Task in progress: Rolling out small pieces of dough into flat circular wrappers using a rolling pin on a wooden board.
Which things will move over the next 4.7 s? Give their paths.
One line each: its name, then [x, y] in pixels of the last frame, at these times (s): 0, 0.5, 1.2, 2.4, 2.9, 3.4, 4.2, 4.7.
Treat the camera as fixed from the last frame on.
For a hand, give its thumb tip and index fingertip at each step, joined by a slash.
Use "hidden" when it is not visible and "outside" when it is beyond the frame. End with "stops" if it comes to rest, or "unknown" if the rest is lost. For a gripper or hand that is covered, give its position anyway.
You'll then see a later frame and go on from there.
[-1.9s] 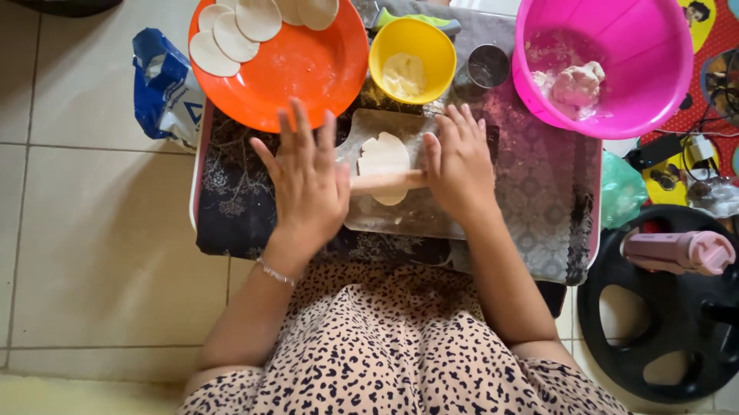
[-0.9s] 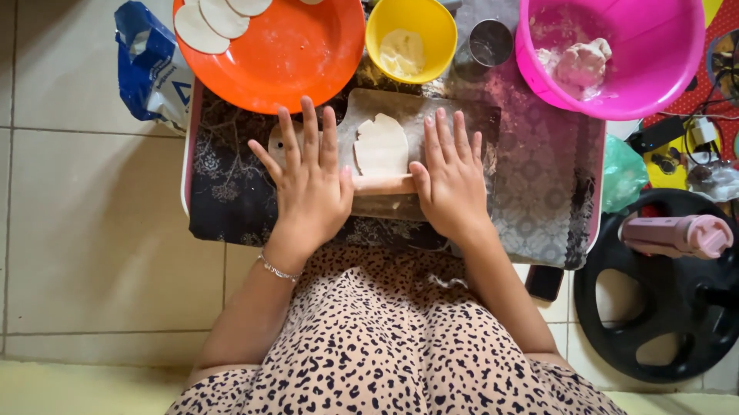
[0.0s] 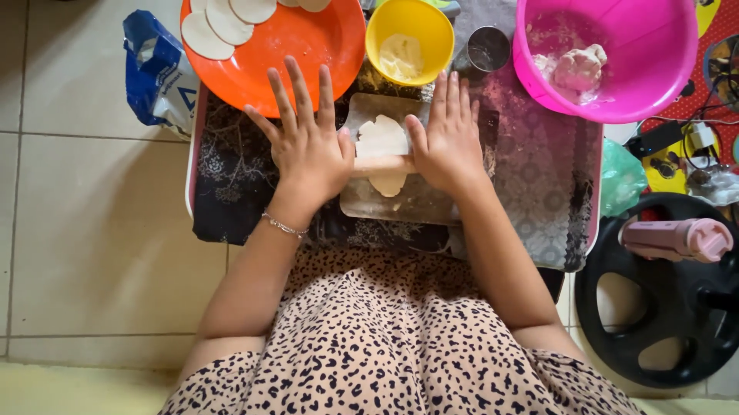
wooden rolling pin: [382, 166] [383, 194] [384, 175] [382, 150] [379, 197] [382, 148] [382, 144] [384, 186]
left hand: [344, 128]/[321, 67] [353, 185]/[331, 129] [354, 148]/[326, 91] [356, 104]/[324, 45] [362, 200]/[343, 146] [364, 101]/[325, 47] [370, 101]/[327, 48] [377, 120]/[374, 99]
right hand: [412, 115]/[446, 76] [413, 175]/[444, 130] [407, 137]/[442, 89] [396, 98]/[424, 45] [395, 202]/[416, 147] [396, 110]/[427, 54] [398, 113]/[436, 56] [408, 197]/[417, 177]

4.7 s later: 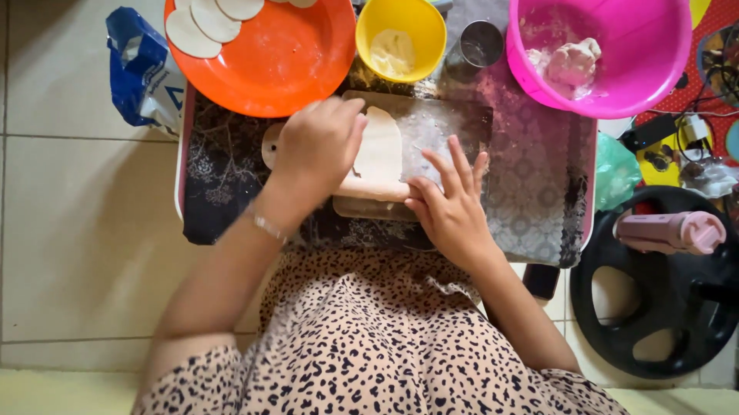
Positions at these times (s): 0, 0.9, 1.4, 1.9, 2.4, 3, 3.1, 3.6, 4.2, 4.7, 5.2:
wooden rolling pin: [376, 189] [559, 154] [443, 144] [399, 169] [397, 172] [400, 169] [400, 172] [399, 173] [400, 178] [400, 184] [399, 184]
flattened piece of dough: [378, 151] [420, 162] [399, 168] stops
left hand: [367, 123]/[365, 101] [434, 146]/[435, 143] [348, 133]/[349, 123] [374, 131]/[367, 79] [344, 139]/[344, 84] [372, 140]/[351, 81] [376, 147]/[352, 89] [371, 143]/[345, 83] [378, 149]/[348, 91] [378, 161]/[348, 105] [384, 171]/[346, 114]
right hand: [401, 199]/[410, 179] [564, 192]/[581, 176] [469, 171]/[480, 151] [434, 150]/[450, 131] [434, 140]/[453, 118] [432, 140]/[446, 97] [432, 146]/[447, 105] [429, 141]/[448, 99] [430, 143]/[447, 105] [432, 156]/[449, 115] [429, 164]/[455, 120]

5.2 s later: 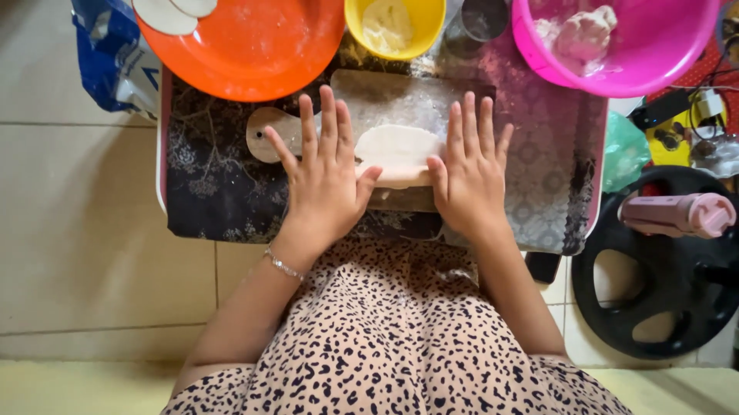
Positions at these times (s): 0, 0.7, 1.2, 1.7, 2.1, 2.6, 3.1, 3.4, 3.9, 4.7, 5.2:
wooden rolling pin: [397, 175] [400, 160] [428, 185] [420, 147] [425, 146] [417, 150] [414, 142] [412, 135] [414, 157] [411, 121] [411, 161]
left hand: [381, 161]/[339, 100] [383, 135]/[343, 70] [385, 202]/[380, 177] [373, 166]/[367, 143] [378, 162]/[376, 138] [397, 117]/[364, 62] [391, 98]/[356, 41] [390, 80]/[353, 24] [390, 122]/[360, 67] [380, 31]/outside [385, 129]/[354, 75]
right hand: [429, 154]/[458, 105] [424, 132]/[451, 77] [607, 191]/[631, 152] [656, 196]/[704, 184] [540, 148]/[522, 160] [462, 129]/[479, 89] [451, 102]/[479, 66] [451, 86]/[481, 58] [448, 127]/[483, 83] [463, 63]/[505, 45] [456, 136]/[502, 101]

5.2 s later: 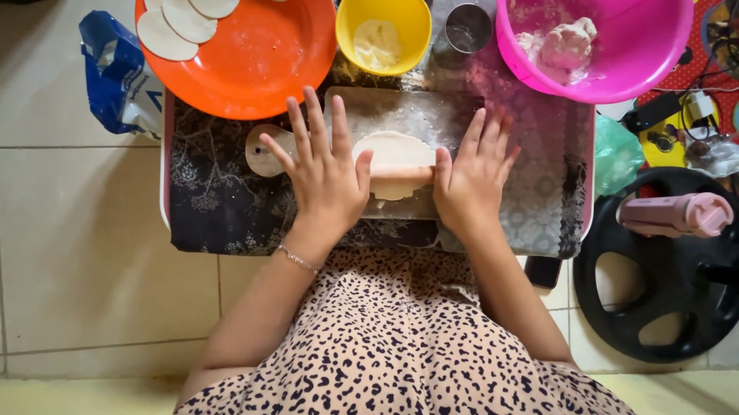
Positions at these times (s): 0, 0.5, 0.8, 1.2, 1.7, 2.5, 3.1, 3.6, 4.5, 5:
wooden rolling pin: [397, 175] [400, 142] [400, 128] [401, 135] [399, 170] [396, 186] [398, 196] [399, 201] [397, 174] [395, 159]
left hand: [370, 146]/[336, 96] [370, 68]/[326, 20] [368, 44]/outside [367, 57]/[320, 11] [370, 149]/[338, 94] [367, 177]/[341, 123] [377, 201]/[354, 147] [377, 220]/[358, 167] [371, 155]/[341, 102] [369, 138]/[341, 82]
right hand: [440, 150]/[483, 114] [449, 84]/[496, 70] [453, 72]/[490, 70] [455, 80]/[494, 68] [446, 146]/[477, 108] [443, 166]/[468, 126] [443, 186]/[463, 147] [438, 205]/[460, 161] [442, 148]/[476, 111] [441, 127]/[480, 91]

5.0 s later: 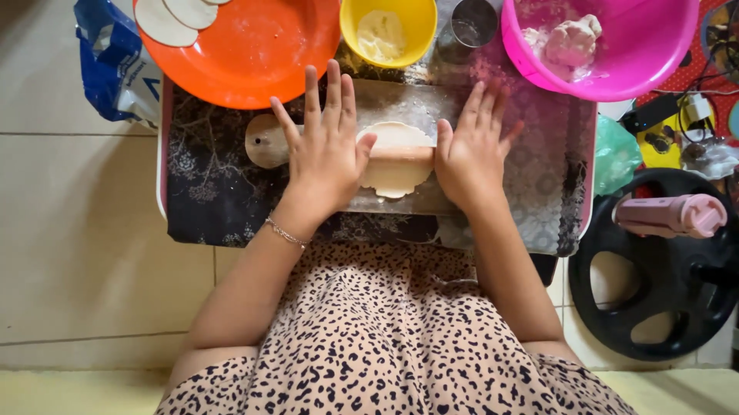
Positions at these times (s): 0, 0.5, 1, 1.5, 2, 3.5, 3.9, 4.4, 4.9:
wooden rolling pin: [397, 153] [396, 186] [411, 179] [542, 130] [560, 132] [430, 144] [430, 140] [429, 150] [430, 164]
flattened piece of dough: [394, 159] [394, 159] [394, 159] [405, 171] [455, 143] [432, 144] stops
left hand: [371, 131]/[346, 73] [383, 176]/[366, 115] [357, 114]/[362, 91] [401, 150]/[400, 139] [448, 126]/[449, 126] [405, 116]/[387, 51] [402, 106]/[380, 44] [404, 122]/[381, 64] [405, 152]/[383, 96]
right hand: [443, 122]/[484, 87] [419, 204]/[424, 180] [441, 198]/[455, 185] [523, 171]/[546, 160] [536, 169]/[555, 164] [472, 119]/[486, 69] [470, 106]/[485, 67] [469, 117]/[486, 73] [466, 142]/[485, 102]

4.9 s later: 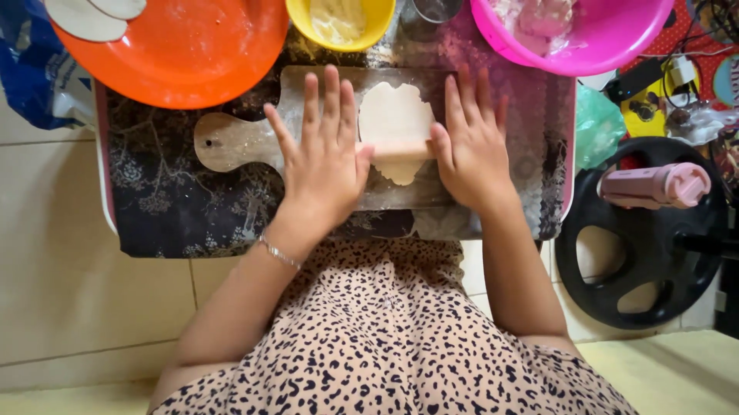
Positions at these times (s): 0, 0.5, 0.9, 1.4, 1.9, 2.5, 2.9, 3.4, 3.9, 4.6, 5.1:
wooden rolling pin: [398, 151] [396, 168] [397, 175] [420, 168] [577, 142] [569, 142] [570, 139] [543, 125] [378, 135] [383, 132] [384, 132]
flattened piece of dough: [396, 131] [396, 131] [396, 131] [396, 131] [409, 137] [411, 138] [420, 107] [401, 133] [390, 140] stops
left hand: [370, 140]/[339, 80] [373, 188]/[356, 129] [374, 194]/[354, 137] [374, 106]/[372, 87] [404, 129]/[393, 72] [396, 106]/[398, 63] [408, 88]/[403, 57] [385, 163]/[353, 119] [319, 108]/[317, 80] [329, 98]/[335, 26] [347, 111]/[349, 23]
right hand: [434, 124]/[453, 78] [430, 166]/[455, 116] [430, 174]/[455, 121] [462, 190]/[475, 169] [589, 187]/[609, 174] [584, 187]/[601, 168] [582, 185]/[600, 166] [557, 176]/[576, 155] [424, 148]/[436, 123] [427, 102]/[449, 51] [412, 107]/[441, 54]

